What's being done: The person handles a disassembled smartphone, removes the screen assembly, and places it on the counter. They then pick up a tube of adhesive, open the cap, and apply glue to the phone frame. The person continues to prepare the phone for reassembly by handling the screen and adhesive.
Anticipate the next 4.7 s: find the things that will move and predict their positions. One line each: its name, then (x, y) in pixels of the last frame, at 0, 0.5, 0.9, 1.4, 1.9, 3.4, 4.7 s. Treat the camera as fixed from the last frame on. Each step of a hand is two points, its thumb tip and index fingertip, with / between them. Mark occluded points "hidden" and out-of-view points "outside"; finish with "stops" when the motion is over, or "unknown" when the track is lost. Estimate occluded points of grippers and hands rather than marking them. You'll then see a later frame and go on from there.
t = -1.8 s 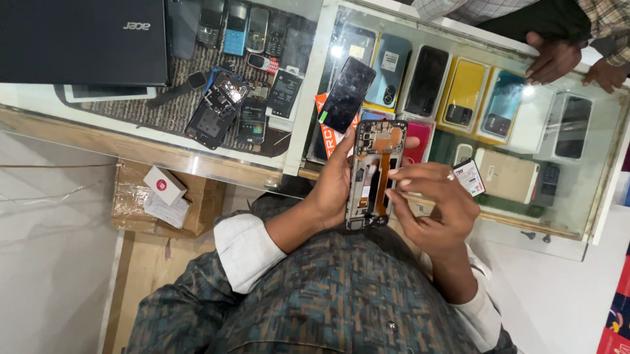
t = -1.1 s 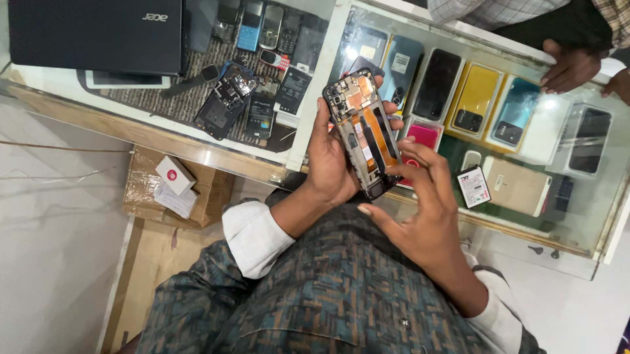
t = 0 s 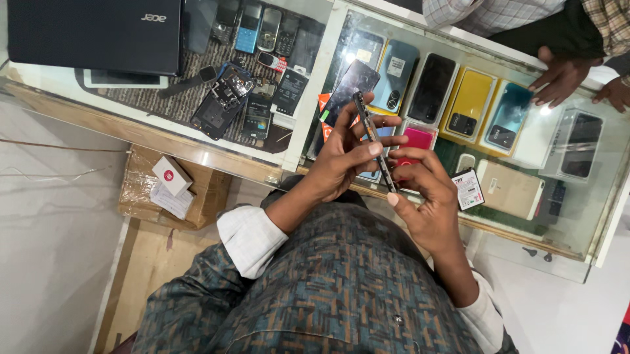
phone frame with circuit board and orange ribbon: (375, 145) (377, 150) (379, 154) (379, 158) (376, 159) (373, 162) (391, 173)
screen assembly with grey back and orange flex cable: (372, 146) (374, 151) (376, 155) (377, 159) (370, 159) (363, 159) (383, 169)
left hand: (376, 144)/(370, 92) (385, 166)/(374, 101) (386, 176)/(374, 107) (384, 178)/(372, 115) (382, 172)/(361, 112) (389, 186)/(352, 110) (399, 200)/(375, 124)
right hand: (386, 192)/(393, 178) (389, 199)/(394, 186) (392, 202)/(392, 187) (395, 207)/(395, 196) (407, 210)/(407, 186) (391, 208)/(404, 166) (400, 187)/(404, 161)

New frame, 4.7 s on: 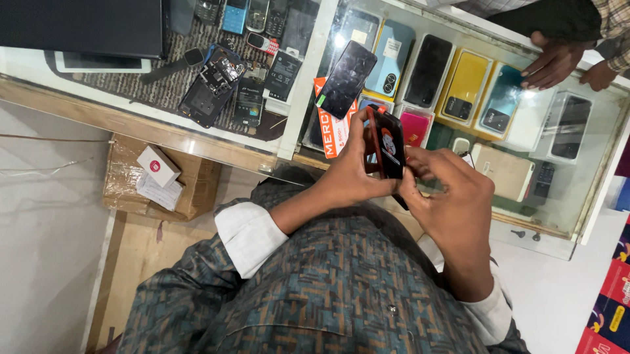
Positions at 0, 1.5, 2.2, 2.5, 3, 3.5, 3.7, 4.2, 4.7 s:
phone frame with circuit board and orange ribbon: (394, 157) (401, 169) (399, 181) (396, 184) (399, 188) (387, 184) (380, 184) stops
screen assembly with grey back and orange flex cable: (385, 153) (394, 165) (391, 179) (388, 182) (390, 185) (380, 184) stops
left hand: (401, 185)/(374, 107) (408, 198)/(390, 117) (405, 206)/(382, 113) (401, 211)/(382, 118) (397, 210)/(388, 122) (384, 198)/(386, 124) (376, 195)/(382, 125) (373, 191)/(382, 126) (378, 191)/(382, 141)
right hand: (404, 171)/(409, 144) (416, 155)/(414, 126) (410, 152)/(410, 128) (401, 160)/(403, 132) (409, 161)/(410, 133) (390, 151)/(391, 122) (383, 156)/(386, 123) (381, 155)/(385, 127) (385, 164)/(384, 119)

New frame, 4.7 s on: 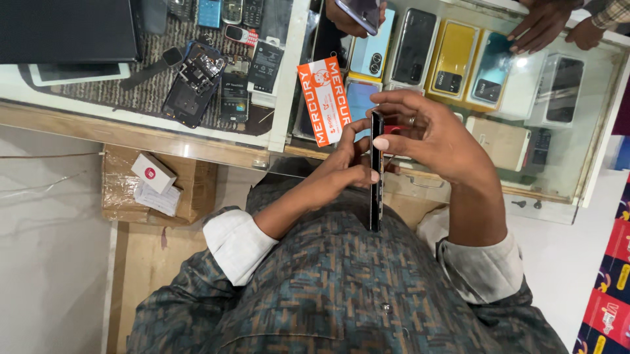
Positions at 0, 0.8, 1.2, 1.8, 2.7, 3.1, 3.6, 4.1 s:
phone frame with circuit board and orange ribbon: (378, 170) (383, 169) (387, 169) (395, 166) (380, 166) stops
screen assembly with grey back and orange flex cable: (374, 170) (378, 169) (378, 167) (378, 165) (367, 167) (363, 167) stops
right hand: (379, 145)/(375, 100) (388, 148)/(385, 110) (396, 147)/(394, 110) (407, 143)/(407, 98) (396, 142)/(415, 96) (385, 189)/(395, 160) (388, 206)/(399, 208) (379, 202)/(388, 195)

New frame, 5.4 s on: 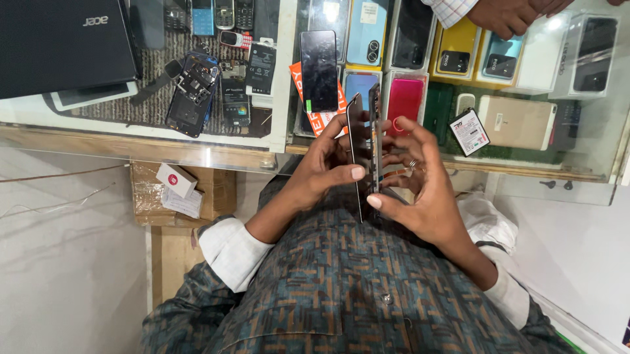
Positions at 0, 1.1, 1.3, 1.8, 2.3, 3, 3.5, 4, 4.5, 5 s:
phone frame with circuit board and orange ribbon: (375, 140) (461, 68) (499, 62) (423, 135) (415, 134) (411, 131) stops
screen assembly with grey back and orange flex cable: (356, 159) (352, 145) (339, 136) (296, 129) (240, 146) (239, 145) (276, 115) (309, 100) (312, 107) (307, 114)
purple smartphone with black front: (319, 71) (319, 71) (319, 71) (319, 71) (319, 71) (290, 50) (318, 55) (390, 105) (435, 146) (514, 140)
left hand: (362, 173)/(369, 112) (346, 141)/(372, 109) (322, 118)/(370, 104) (264, 113)/(318, 96) (196, 144)/(244, 116) (206, 145)/(240, 132) (258, 98)/(279, 97) (301, 78)/(318, 78) (297, 84)/(317, 88) (287, 98)/(303, 100)
right hand: (372, 198)/(402, 119) (457, 127)/(458, 56) (477, 127)/(493, 61) (409, 163)/(444, 124) (408, 160)/(430, 128) (287, 81)/(329, 23) (314, 75)/(363, 30) (415, 118)/(383, 102) (436, 144)/(430, 133) (500, 122)/(533, 118)

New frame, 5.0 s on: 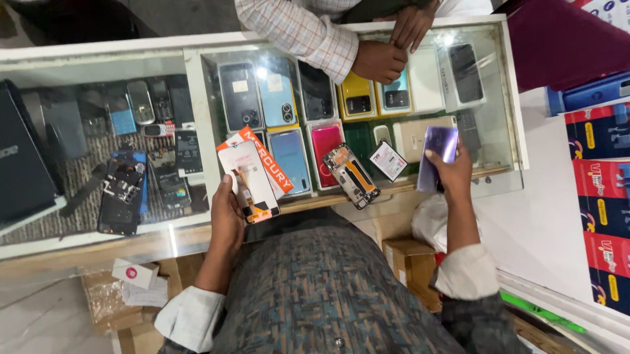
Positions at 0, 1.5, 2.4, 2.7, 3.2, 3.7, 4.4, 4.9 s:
screen assembly with grey back and orange flex cable: (249, 182) (254, 192) (273, 171) (265, 166) (254, 166) stops
purple smartphone with black front: (438, 159) (428, 132) stops
black phone with exposed internals: (122, 197) (122, 197) (122, 197) (122, 197) (122, 197) (130, 184) (140, 213) (152, 311)
left hand: (224, 173)/(242, 169) (225, 196)/(247, 183) (243, 187)/(257, 180) (252, 188)/(251, 176) (192, 196)/(172, 178) (157, 205)/(101, 188) (159, 231)/(107, 217) (177, 317)/(125, 322)
right hand: (423, 146)/(447, 136) (380, 153)/(392, 140) (290, 179)/(289, 173) (283, 173)/(285, 162) (237, 212)/(227, 191) unknown

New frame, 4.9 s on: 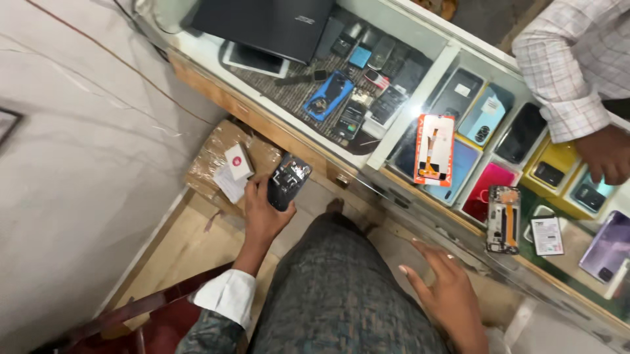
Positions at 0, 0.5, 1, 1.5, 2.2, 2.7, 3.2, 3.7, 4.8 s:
phone frame with circuit board and orange ribbon: (503, 219) (503, 219) (503, 219) (503, 219) (503, 219) (503, 219) (503, 219) (494, 220) (447, 197)
black phone with exposed internals: (287, 181) (279, 132) (290, 82) (292, 79) (273, 119) (279, 166) (360, 114) (361, 111) (365, 112)
left hand: (294, 201)/(270, 172) (289, 143)/(266, 117) (300, 91)/(277, 65) (304, 83)/(286, 61) (282, 133)/(267, 109) (284, 186)/(266, 155) (362, 133)/(348, 99) (361, 132)/(353, 92) (450, 181)/(451, 185)
right hand: (403, 269)/(416, 241) (398, 255)/(410, 231) (382, 217)/(394, 198) (372, 203)/(388, 184) (366, 195)/(380, 178) (403, 197)/(416, 180) (453, 229)/(468, 218) (476, 232)/(522, 228) (441, 212)/(482, 202)

